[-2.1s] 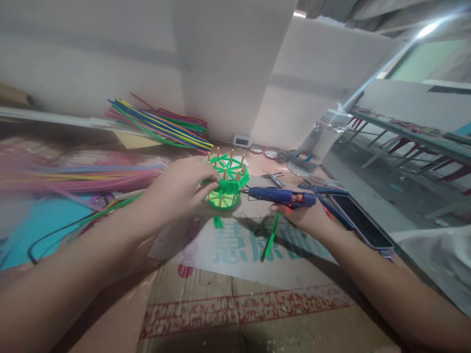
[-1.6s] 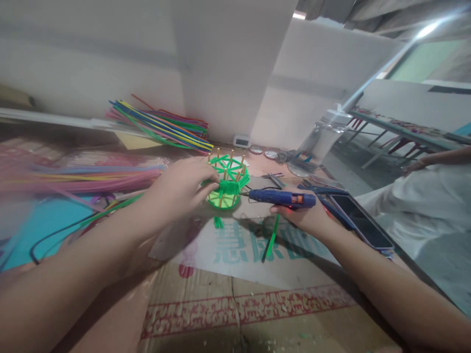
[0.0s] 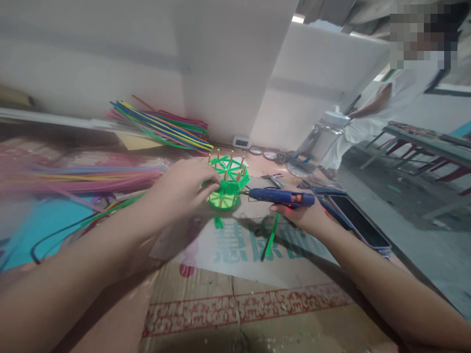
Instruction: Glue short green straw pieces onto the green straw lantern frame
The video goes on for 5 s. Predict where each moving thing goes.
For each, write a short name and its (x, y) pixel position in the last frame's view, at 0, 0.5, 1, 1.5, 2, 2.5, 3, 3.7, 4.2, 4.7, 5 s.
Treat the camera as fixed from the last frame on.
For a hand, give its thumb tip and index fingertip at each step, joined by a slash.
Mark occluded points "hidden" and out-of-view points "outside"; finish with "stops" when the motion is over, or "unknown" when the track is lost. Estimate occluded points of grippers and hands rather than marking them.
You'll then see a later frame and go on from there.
green straw lantern frame: (227, 181) (227, 182) (226, 181) (228, 181) (229, 183) (236, 195) (232, 184) stops
blue hot glue gun: (287, 198) (286, 199) (300, 167) (251, 155) (255, 157) stops
left hand: (217, 184)/(217, 187) (218, 185)/(217, 187) (218, 180)/(219, 183) (215, 175)/(220, 179) (220, 182)/(224, 190) (249, 184)/(254, 187) (232, 182)/(232, 180) (233, 183)/(231, 183) (237, 184)/(231, 184) stops
right hand: (266, 205)/(276, 207) (269, 209)/(274, 206) (290, 174)/(284, 185) (248, 162)/(251, 160) (283, 159)/(280, 160) (254, 196)/(255, 203) (244, 194)/(246, 205) (238, 195)/(241, 205) (237, 194)/(239, 204) (240, 195)/(238, 207) (237, 197)/(236, 206)

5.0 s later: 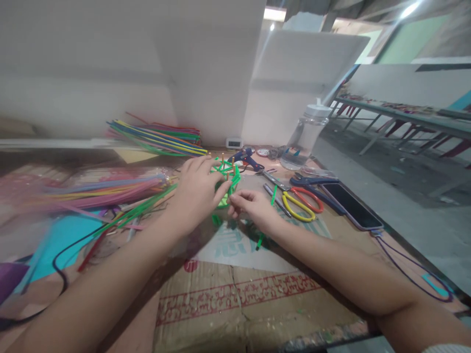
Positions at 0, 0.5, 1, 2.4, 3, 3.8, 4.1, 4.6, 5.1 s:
green straw lantern frame: (226, 182) (226, 183) (225, 183) (215, 180) (216, 181) (222, 183) stops
left hand: (229, 181)/(224, 183) (230, 183)/(224, 185) (227, 178)/(224, 175) (199, 155)/(187, 177) (182, 164)/(184, 163) (219, 174)/(213, 178) (225, 181)/(220, 183) (223, 185)/(220, 174) (226, 185)/(221, 184)
right hand: (228, 195)/(230, 203) (229, 194)/(231, 203) (239, 189)/(238, 204) (273, 158)/(272, 180) (250, 175)/(253, 187) (237, 185)/(235, 192) (256, 168)/(252, 178) (265, 162)/(265, 172) (235, 187)/(236, 200)

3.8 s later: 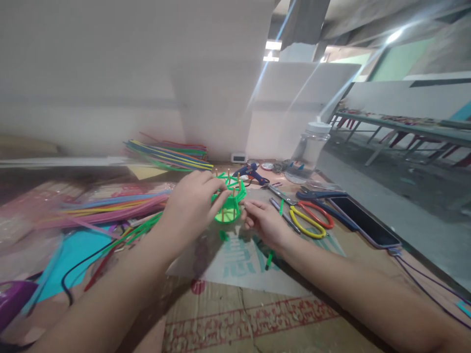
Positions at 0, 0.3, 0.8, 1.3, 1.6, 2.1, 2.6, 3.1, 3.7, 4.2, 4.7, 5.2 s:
left hand: (227, 190)/(221, 194) (233, 197)/(227, 199) (230, 200)/(227, 189) (233, 200)/(228, 200) (236, 204)/(231, 203) stops
right hand: (244, 201)/(242, 207) (262, 184)/(259, 193) (271, 178)/(271, 187) (242, 203)/(243, 216) (241, 208)/(241, 217) (237, 217)/(234, 211) (241, 212)/(239, 215) (238, 213)/(236, 220) (243, 211)/(239, 222) (232, 224)/(243, 238) (235, 216)/(238, 227) (243, 208)/(242, 218)

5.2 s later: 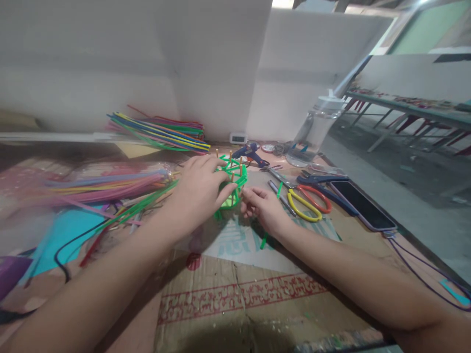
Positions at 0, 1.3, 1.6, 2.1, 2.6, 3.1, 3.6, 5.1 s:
left hand: (235, 186)/(226, 185) (235, 185)/(228, 186) (237, 188)/(229, 186) (236, 188)/(227, 184) (236, 189)/(229, 185) (235, 186)/(229, 184) (207, 153)/(200, 162) (166, 159)/(166, 155)
right hand: (240, 189)/(240, 200) (236, 193)/(237, 208) (234, 195)/(235, 206) (240, 197)/(241, 201) (239, 201)/(233, 197) (239, 204)/(239, 201) (250, 181)/(253, 185) (248, 182)/(251, 186)

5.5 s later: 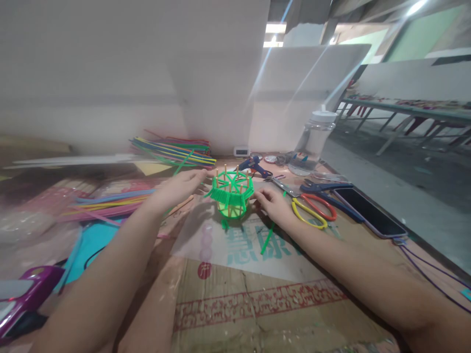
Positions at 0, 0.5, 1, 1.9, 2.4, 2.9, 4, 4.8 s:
green straw lantern frame: (231, 193) (234, 191) (239, 184) (242, 188) stops
left hand: (212, 171)/(217, 178) (212, 172)/(220, 175) (222, 174)/(228, 171) (226, 186)/(228, 179) (227, 187)/(229, 179) (227, 187)/(229, 180) (231, 190)/(235, 186) (229, 189)/(231, 186)
right hand: (251, 194)/(253, 199) (251, 199)/(246, 200) (252, 193)/(253, 195) (261, 198)/(258, 197) (262, 195)/(259, 192) (264, 190)/(264, 192) (255, 190)/(248, 192) (256, 185)/(248, 193)

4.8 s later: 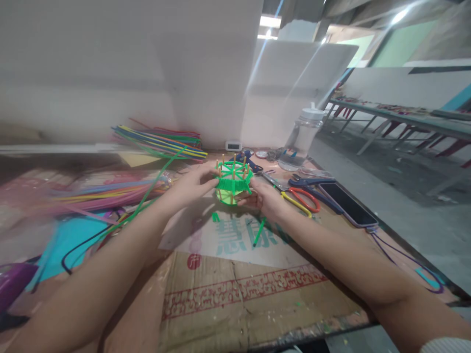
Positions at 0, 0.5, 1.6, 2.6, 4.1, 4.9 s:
left hand: (219, 181)/(222, 178) (219, 181)/(221, 178) (214, 169)/(213, 161) (230, 184)/(223, 196) unknown
right hand: (246, 178)/(238, 186) (245, 181)/(240, 188) (275, 154)/(273, 163) (297, 141)/(298, 155) (278, 160)/(283, 170) (258, 196)/(257, 191)

